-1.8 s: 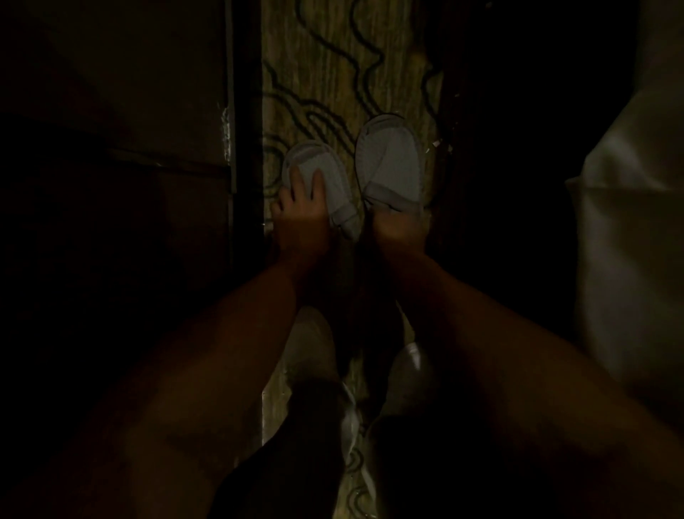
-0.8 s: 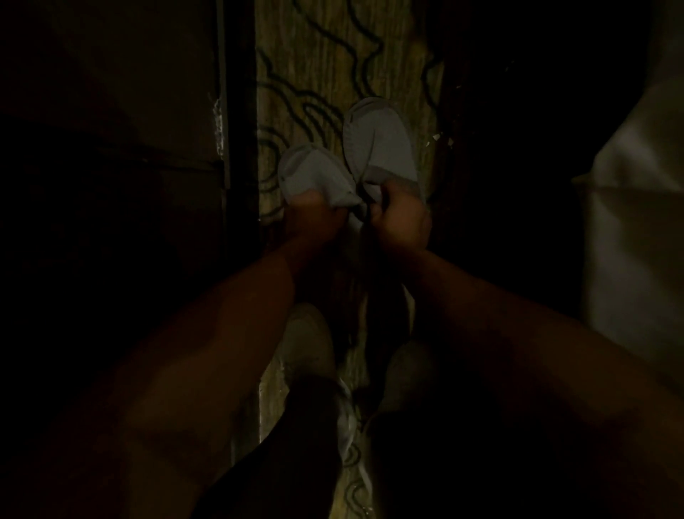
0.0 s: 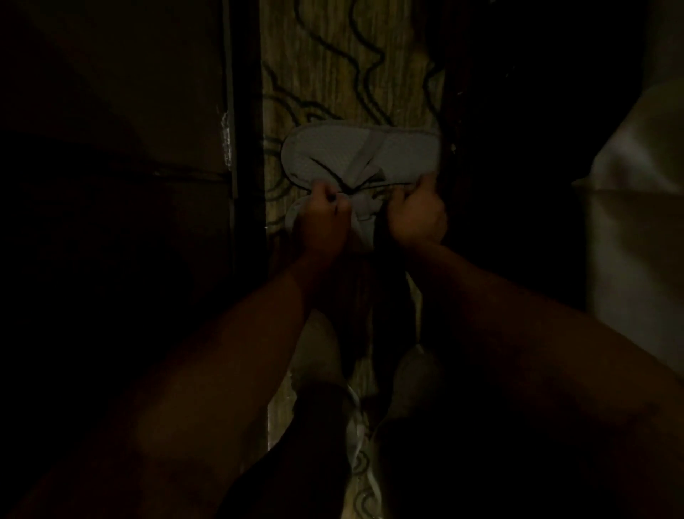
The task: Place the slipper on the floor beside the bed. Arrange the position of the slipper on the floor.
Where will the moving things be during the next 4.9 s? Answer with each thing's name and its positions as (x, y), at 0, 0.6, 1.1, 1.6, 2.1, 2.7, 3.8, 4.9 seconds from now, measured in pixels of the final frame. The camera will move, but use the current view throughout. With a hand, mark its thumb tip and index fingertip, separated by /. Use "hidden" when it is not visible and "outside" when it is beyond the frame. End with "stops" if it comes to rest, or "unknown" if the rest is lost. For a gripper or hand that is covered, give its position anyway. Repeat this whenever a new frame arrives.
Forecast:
light gray slipper: (363, 222) (373, 227) (369, 186) (367, 184) (365, 195) (386, 189) (386, 189) hidden
light gray slipper: (362, 156) (361, 154) (355, 134) (351, 132) (351, 132) (351, 132) hidden hidden
left hand: (338, 198)/(334, 196) (371, 187)/(375, 152) (354, 189)/(348, 145) (359, 180)/(342, 132) (365, 175)/(335, 138) (360, 170)/(333, 149) unknown
right hand: (403, 189)/(415, 189) (368, 227)/(363, 224) (360, 205)/(357, 207) (356, 210)/(352, 214) (355, 210)/(351, 215) (351, 207)/(353, 207) unknown

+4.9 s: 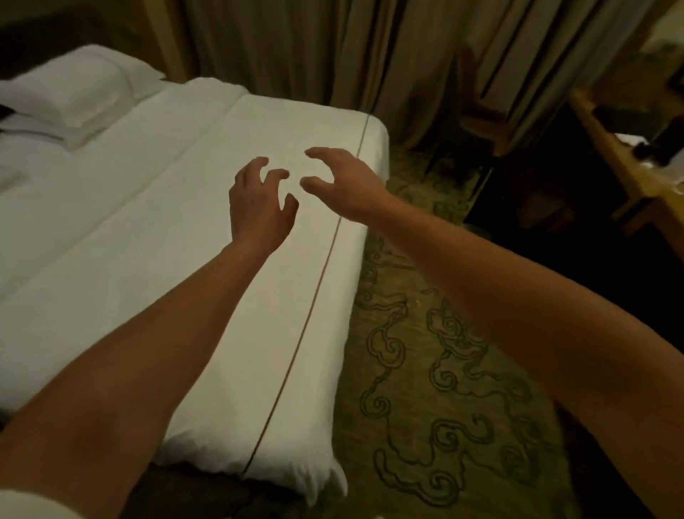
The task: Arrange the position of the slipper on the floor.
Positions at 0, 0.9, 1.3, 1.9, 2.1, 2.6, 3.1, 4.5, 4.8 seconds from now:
left hand: (290, 196)/(280, 175) (511, 126)/(501, 109) (495, 81)/(487, 69) (512, 48)/(505, 40) (509, 43)/(503, 36) (479, 19)/(474, 14) (429, 16)/(422, 13) (342, 11)/(334, 11) (330, 33)/(322, 34)
right hand: (302, 179)/(309, 151) (582, 116)/(593, 95) (576, 56)/(581, 41) (557, 29)/(556, 20) (552, 30)/(549, 24) (506, 6)/(503, 1) (457, 1)/outside outside (330, 21)/(321, 22)

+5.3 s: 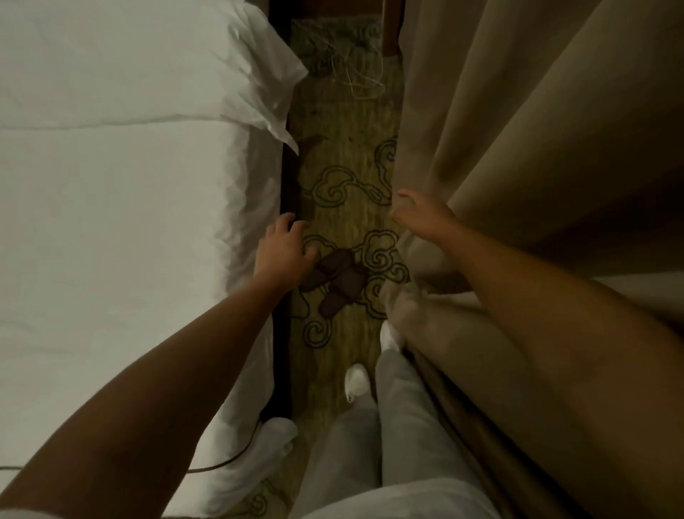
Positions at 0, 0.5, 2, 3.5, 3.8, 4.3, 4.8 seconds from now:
dark brown patterned slipper: (327, 269) (327, 269) (330, 267) (335, 263) (331, 253) (328, 256) (330, 259)
dark brown patterned slipper: (344, 291) (344, 291) (344, 287) (343, 289) (337, 284) (329, 283) (329, 281)
left hand: (315, 245)/(305, 222) (330, 239)/(321, 225) (326, 265)/(318, 269) (336, 264)/(332, 269) (334, 255)/(331, 256) (324, 272)/(320, 276) (327, 277)/(327, 276)
right hand: (389, 209)/(395, 192) (371, 232)/(376, 221) (336, 288)/(351, 268) (354, 280)/(356, 283) (349, 278)/(352, 286) (348, 271)/(360, 267) (325, 264)/(330, 259)

